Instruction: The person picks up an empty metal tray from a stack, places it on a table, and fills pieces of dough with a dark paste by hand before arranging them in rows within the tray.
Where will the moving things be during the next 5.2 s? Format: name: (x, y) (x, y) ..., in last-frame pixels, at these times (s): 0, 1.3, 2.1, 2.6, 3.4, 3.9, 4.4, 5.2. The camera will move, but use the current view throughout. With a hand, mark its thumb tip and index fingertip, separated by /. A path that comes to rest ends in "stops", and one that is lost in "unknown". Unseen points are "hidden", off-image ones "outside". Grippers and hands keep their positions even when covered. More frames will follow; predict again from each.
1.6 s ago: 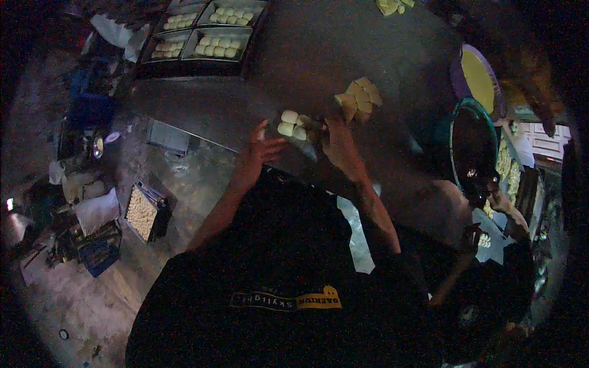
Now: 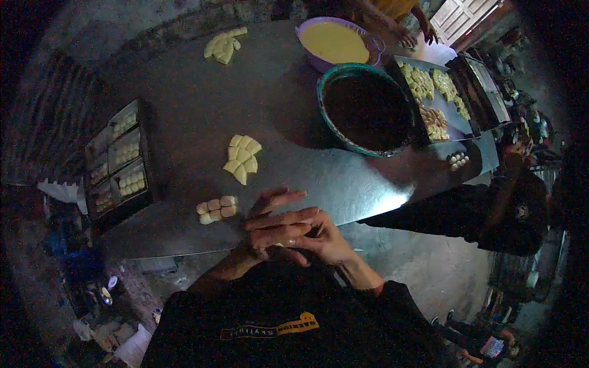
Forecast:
piece of dough: (279, 245) (276, 163) (193, 236) (221, 233) (248, 240) (242, 208) stops
piece of dough: (241, 176) (241, 176) (241, 176) (241, 176) (241, 176) (241, 176) (250, 171) (272, 198)
left hand: (306, 254)/(310, 227) (246, 207)/(256, 194) (199, 225)/(201, 213) (223, 228)/(226, 221) (256, 239)/(258, 223) (238, 213)/(232, 187) (234, 194)/(231, 178) (272, 204)/(275, 192)
right hand: (290, 243)/(284, 235) (281, 156)/(283, 157) (212, 241)/(195, 234) (240, 234)/(227, 218) (270, 245)/(259, 234) (247, 211)/(239, 199) (251, 179)/(251, 165) (281, 210)/(280, 195)

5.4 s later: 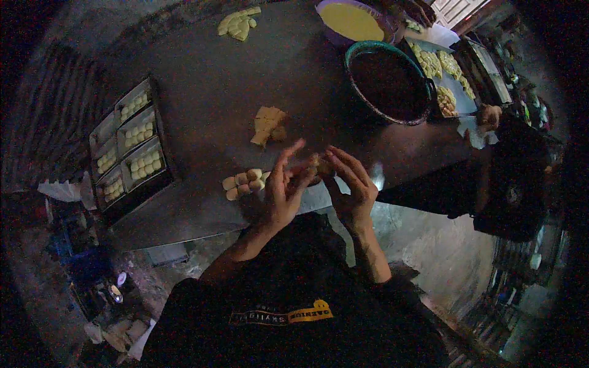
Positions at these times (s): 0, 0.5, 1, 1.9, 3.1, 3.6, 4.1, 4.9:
piece of dough: (319, 165) (317, 222) (377, 98) (258, 180) (282, 191) (308, 194) (273, 198) hidden
left hand: (314, 169)/(311, 152) (340, 246)/(334, 203) (339, 198)/(281, 142) (252, 180)/(255, 171) (282, 180)/(283, 176) (313, 199)/(307, 182) (262, 192)/(261, 183) (249, 194)/(240, 170)
right hand: (322, 176)/(327, 158) (319, 219)/(314, 199) (374, 95)/(371, 88) (274, 166)/(269, 165) (304, 185)/(294, 169) (315, 198)/(312, 189) (290, 196)/(275, 190) (274, 182)/(256, 170)

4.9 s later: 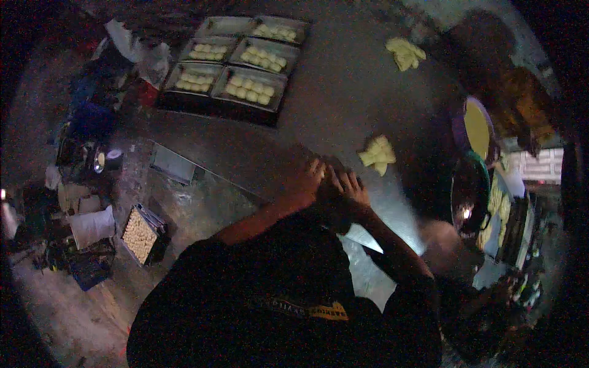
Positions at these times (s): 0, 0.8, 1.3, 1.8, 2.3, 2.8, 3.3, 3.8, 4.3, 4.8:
metal tray with six empty loaf tins: hidden hidden hidden hidden (311, 298) (311, 298) (311, 298) (307, 293) (307, 296) (341, 270)
double row of filled dough buns: hidden (236, 54) (222, 29) (217, 5) hidden hidden hidden hidden hidden hidden
left hand: (314, 188)/(323, 165) (178, 152)/(161, 142) (175, 199)/(167, 193) (251, 123)/(249, 128) (309, 100)/(309, 100) (281, 189)/(279, 188) (315, 257)/(314, 255) (311, 260)/(311, 257) (316, 278)/(315, 272) (339, 232)/(338, 228)
right hand: (337, 194)/(334, 175) (236, 43)/(231, 49) (223, 27)/(221, 22) (347, 111)/(341, 111) (319, 199)/(319, 195) (212, 216)/(207, 210) (202, 211)/(201, 202) (213, 210)/(212, 200) (219, 222)/(219, 213) (230, 258)/(229, 251)

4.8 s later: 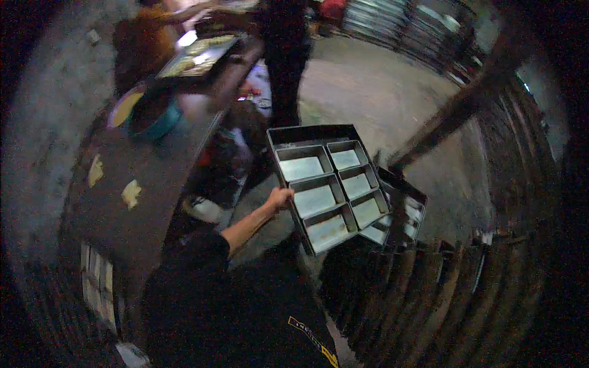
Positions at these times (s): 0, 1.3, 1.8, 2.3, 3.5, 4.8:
metal tray with six empty loaf tins: (329, 188) (198, 284) (194, 268) (181, 274) (200, 258) (190, 284)
left hand: (303, 195)/(301, 197) (213, 360)/(219, 356) (170, 339)/(173, 340) (232, 236)/(217, 231) (253, 261)/(244, 256) (335, 315)/(333, 311)
right hand: (357, 289)/(351, 290) (384, 178)/(379, 181) (422, 202)/(420, 201) (395, 179)/(391, 182) (320, 130)/(308, 136) (186, 213)/(169, 213)

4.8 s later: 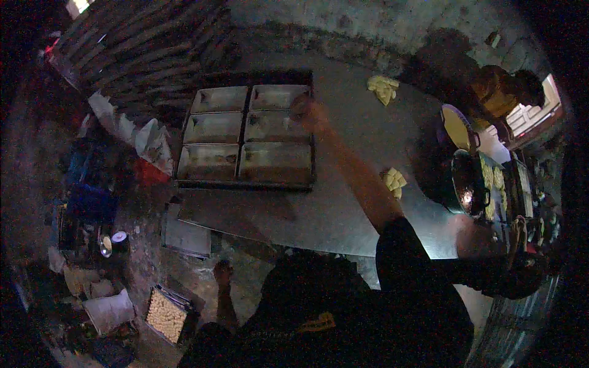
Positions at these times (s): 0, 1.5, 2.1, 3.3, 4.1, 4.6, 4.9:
piece of dough: hidden hidden (409, 194) (448, 190) (447, 178) (327, 242) (302, 253)
left hand: (225, 263)/(228, 262) (278, 232)/(270, 227) (393, 185)/(394, 175) (436, 223)/(420, 188) (396, 229)/(396, 218) (319, 254)/(317, 243) (303, 255)/(300, 247)
right hand: (301, 119)/(298, 105) (394, 189)/(396, 186) (412, 195)/(415, 191) (452, 192)/(446, 194) (444, 178)/(441, 181) (338, 239)/(334, 230) (315, 255)/(301, 245)

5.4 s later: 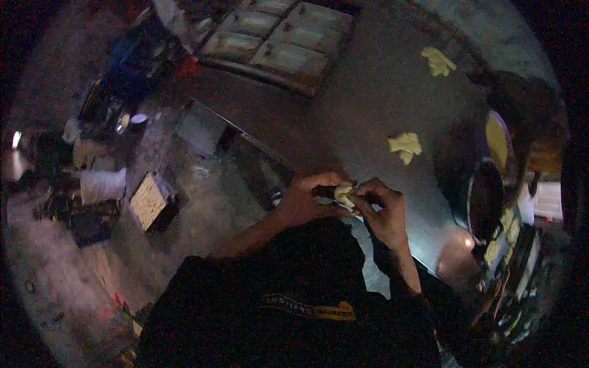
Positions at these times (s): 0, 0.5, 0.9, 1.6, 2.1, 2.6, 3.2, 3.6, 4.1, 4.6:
piece of dough: (344, 194) (408, 208) (394, 209) (349, 163) (345, 168) (345, 168) (345, 168) (345, 168) (345, 168) hidden
piece of dough: hidden (412, 156) (412, 156) (412, 156) (410, 153) (431, 212) (460, 245) (480, 195) (473, 196) (399, 178)
left hand: (345, 197)/(348, 184) (400, 199)/(401, 202) (392, 223)/(401, 205) (339, 133)/(345, 120) (373, 162)/(393, 145) (418, 207)/(421, 201) (441, 260)/(451, 245) (429, 226)/(435, 174) (400, 201)/(407, 166) (379, 171)/(387, 170)
right hand: (357, 200)/(358, 194) (409, 220)/(414, 204) (399, 218)/(402, 208) (352, 180)/(357, 164) (401, 162)/(412, 157) (415, 214)/(423, 211) (440, 243)/(429, 243) (474, 195)/(472, 197) (471, 194)/(469, 199) (407, 177)/(397, 175)

